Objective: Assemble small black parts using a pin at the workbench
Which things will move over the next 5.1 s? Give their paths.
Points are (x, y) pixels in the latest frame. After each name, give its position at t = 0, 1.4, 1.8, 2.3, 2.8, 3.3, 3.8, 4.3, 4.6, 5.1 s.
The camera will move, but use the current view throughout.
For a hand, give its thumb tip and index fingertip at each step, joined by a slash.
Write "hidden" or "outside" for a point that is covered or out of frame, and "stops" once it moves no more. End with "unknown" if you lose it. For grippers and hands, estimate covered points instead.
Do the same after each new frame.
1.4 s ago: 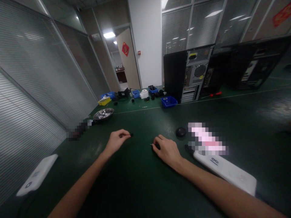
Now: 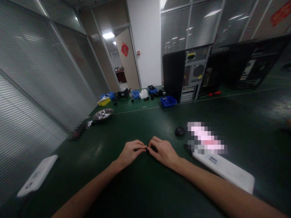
small black part: (147, 149) (121, 132) hidden hidden hidden hidden hidden hidden hidden (91, 136)
left hand: (145, 151)/(149, 149) (119, 135)/(121, 131) (89, 136)/(89, 135) (90, 136)/(90, 135) (89, 135)/(90, 134) (88, 135)/(89, 135) (89, 136)/(89, 135) (92, 136)/(90, 137) (93, 136)/(91, 135) (89, 136)/(89, 135)
right hand: (149, 149)/(149, 149) (154, 144)/(155, 145) stops

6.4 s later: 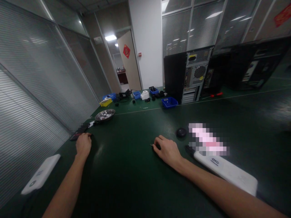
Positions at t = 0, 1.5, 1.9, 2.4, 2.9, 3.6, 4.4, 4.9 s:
small black part: (92, 135) (146, 147) (147, 148) (148, 148) (148, 148) (145, 144) hidden hidden
left hand: (90, 137)/(92, 135) (145, 148)/(149, 146) (145, 149)/(150, 147) (147, 149)/(150, 147) (147, 149)/(153, 143) (143, 146)/(148, 142) (86, 137)/(87, 135) (87, 138)/(88, 136)

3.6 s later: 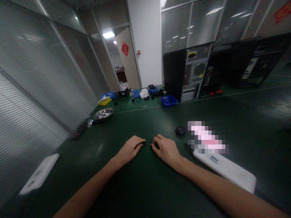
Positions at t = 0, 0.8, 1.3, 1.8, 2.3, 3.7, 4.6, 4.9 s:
left hand: (142, 145)/(147, 141) (85, 136)/(86, 134) (85, 137)/(87, 135) (84, 137)/(86, 137) (85, 137)/(85, 137) (143, 145)/(147, 144) (146, 148)/(149, 145) (146, 149)/(152, 141)

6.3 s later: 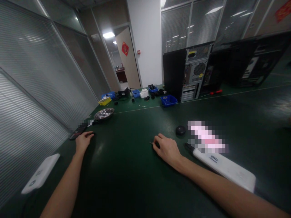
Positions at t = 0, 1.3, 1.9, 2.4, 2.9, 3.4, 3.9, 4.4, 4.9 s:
thin metal pin: (151, 143) hidden hidden (110, 170) (146, 145) (148, 145) (150, 145) (149, 149) (151, 147)
small black part: (93, 134) (94, 133) (94, 133) (94, 134) (94, 133) (96, 133) (147, 148) (147, 149) (149, 149)
left hand: (93, 134)/(93, 133) (92, 134)/(93, 133) (92, 134)/(93, 134) (92, 133)/(92, 134) (92, 134)/(92, 133) (99, 130)/(98, 131) (146, 149)/(148, 146) (145, 150)/(148, 149) (147, 150)/(151, 147)

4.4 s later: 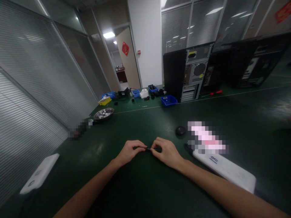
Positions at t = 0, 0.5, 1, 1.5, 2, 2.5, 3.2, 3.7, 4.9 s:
thin metal pin: (149, 149) (150, 147) (152, 146) stops
small black part: (146, 150) (149, 149) (149, 148) (149, 149) (142, 145) (151, 146) (89, 134) stops
left hand: (145, 150)/(148, 149) (147, 151)/(151, 147) (147, 151)/(154, 143) (150, 152)/(154, 149) (143, 147)/(144, 145) (151, 151)/(155, 148) (88, 135)/(88, 134) (88, 135)/(90, 133) (88, 136)/(88, 135)
right hand: (153, 150)/(153, 151) (153, 147)/(154, 149) (155, 146)/(156, 147) stops

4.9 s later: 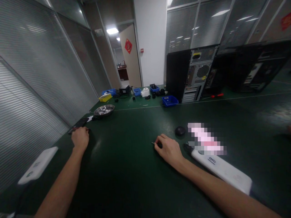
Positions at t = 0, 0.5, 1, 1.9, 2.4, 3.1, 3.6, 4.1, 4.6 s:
thin metal pin: (153, 143) (152, 143) (149, 145) (151, 143) (152, 142) (153, 143) (152, 143) (152, 143) (148, 147)
small black part: (89, 130) (144, 144) (146, 145) (147, 146) (146, 144) (99, 127) (98, 128) (130, 132) (144, 148)
left hand: (88, 131)/(88, 131) (142, 142)/(143, 142) (145, 146)/(148, 144) (146, 148)/(154, 141) (144, 145)/(149, 143) (98, 128)/(99, 126) (98, 129)/(99, 128) (127, 134)/(128, 133) (143, 150)/(144, 146)

